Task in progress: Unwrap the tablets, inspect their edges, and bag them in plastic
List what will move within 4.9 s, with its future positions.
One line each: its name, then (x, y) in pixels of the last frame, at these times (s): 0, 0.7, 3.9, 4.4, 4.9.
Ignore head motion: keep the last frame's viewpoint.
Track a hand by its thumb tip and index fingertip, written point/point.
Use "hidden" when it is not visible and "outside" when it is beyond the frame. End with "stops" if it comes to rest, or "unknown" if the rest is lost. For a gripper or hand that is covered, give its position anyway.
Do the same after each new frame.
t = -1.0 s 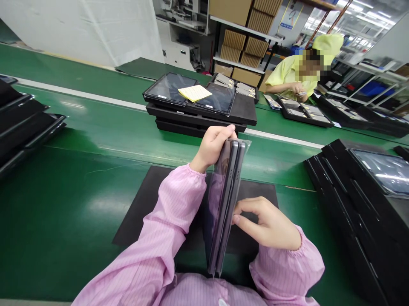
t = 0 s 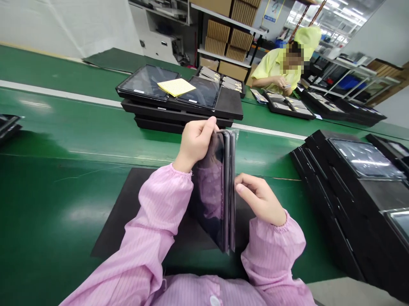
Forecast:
pair of gray tablets: (216, 189) (218, 182) hidden (244, 185) (249, 180)
clear plastic film: (233, 190) (237, 185) hidden (251, 187) (258, 182)
right hand: (231, 184)/(238, 195) (234, 177)/(240, 192) (352, 190)/(370, 175) (283, 172)/(266, 156) (261, 186)/(259, 166)

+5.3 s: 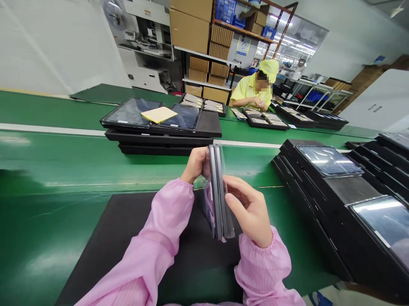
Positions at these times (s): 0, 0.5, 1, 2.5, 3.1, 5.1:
pair of gray tablets: (215, 193) (216, 191) (214, 191) (209, 210) (217, 221) (204, 193)
clear plastic film: (226, 193) (226, 191) (222, 191) (217, 211) (227, 222) (212, 193)
left hand: (203, 150)/(205, 163) (203, 150)/(206, 163) (202, 148)/(204, 162) (205, 159)/(208, 170) (214, 171)/(217, 176) (200, 139)/(204, 154)
right hand: (224, 194)/(215, 180) (224, 195)/(214, 180) (211, 209)/(213, 179) (201, 245)/(211, 194) (210, 213)/(226, 208) (205, 214)/(216, 221)

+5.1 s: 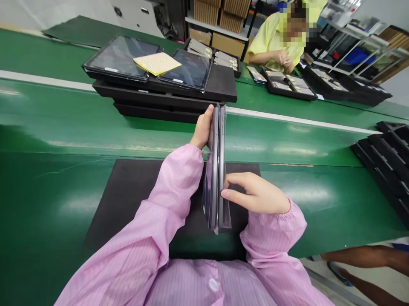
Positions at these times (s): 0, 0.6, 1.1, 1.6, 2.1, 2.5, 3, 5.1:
pair of gray tablets: (215, 167) (218, 162) (218, 161) (218, 160) (220, 159) (220, 164) (221, 167) (224, 170)
clear plastic film: (225, 168) (227, 162) (227, 161) (229, 159) (233, 158) (231, 164) (234, 168) (235, 171)
right hand: (219, 192)/(230, 199) (223, 210)/(228, 197) (223, 226)/(228, 197) (225, 209)/(231, 195) (235, 204)/(236, 192) (229, 217)/(232, 204) (228, 221)/(235, 212) (229, 213)/(237, 210)

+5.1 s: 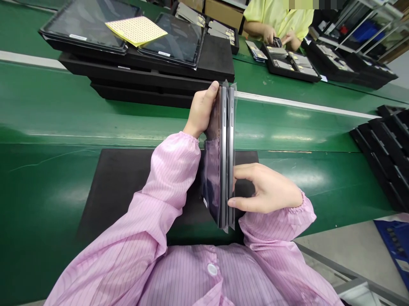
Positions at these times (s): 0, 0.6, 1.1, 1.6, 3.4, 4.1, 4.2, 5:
pair of gray tablets: (220, 157) (226, 164) (231, 174) (230, 183) (227, 207) (230, 213) (229, 215) (225, 216)
clear plastic film: (233, 158) (243, 166) (248, 177) (245, 186) (236, 209) (239, 215) (239, 217) (234, 219)
left hand: (216, 78)/(211, 109) (237, 86)/(214, 112) (246, 89)/(227, 119) (248, 94)/(236, 124) (235, 184)/(262, 109) (240, 184)/(265, 122) (249, 187)/(266, 123) (258, 198)/(264, 128)
right hand: (227, 202)/(235, 199) (227, 212)/(243, 209) (227, 221)/(240, 213) (222, 228)/(237, 220) (233, 184)/(245, 119) (240, 179)/(247, 126) (241, 174)/(249, 126) (232, 187)/(247, 112)

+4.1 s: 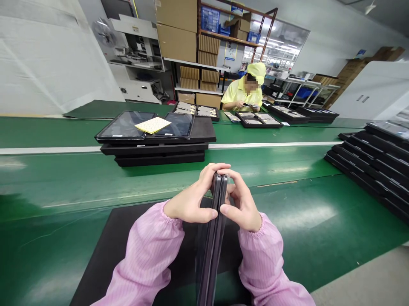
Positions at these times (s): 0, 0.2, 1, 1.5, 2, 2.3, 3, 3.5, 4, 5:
pair of gray tablets: (212, 238) (211, 239) (204, 237) (186, 226) (193, 234) (220, 229) (221, 223) (220, 229) (214, 232) (213, 236)
clear plastic film: (219, 239) (218, 240) (211, 238) (192, 231) (199, 237) (233, 229) (238, 226) (232, 231) (222, 234) (221, 238)
right hand: (215, 209)/(215, 174) (216, 206)/(216, 174) (212, 217)/(213, 167) (199, 211)/(215, 167) (211, 210)/(217, 167) (231, 206)/(218, 169) (229, 198)/(217, 172) (231, 203)/(219, 171) (221, 212)/(222, 175) (223, 193)/(221, 177)

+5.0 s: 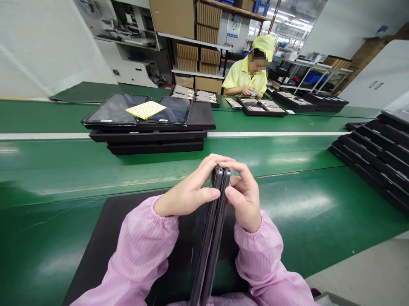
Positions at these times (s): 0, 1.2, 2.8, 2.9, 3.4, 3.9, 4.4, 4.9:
pair of gray tablets: (210, 234) (220, 225) (187, 227) (190, 234) (177, 221) (172, 217) (176, 221) (175, 225)
clear plastic film: (218, 235) (237, 221) (191, 227) (193, 234) (177, 221) (103, 263) outside outside
left hand: (222, 190)/(234, 165) (197, 160)/(206, 183) unknown
right hand: (221, 186)/(219, 168) (207, 290)/(229, 217) (207, 217)/(201, 213) (212, 226)/(206, 224) (205, 213)/(209, 209) outside outside outside

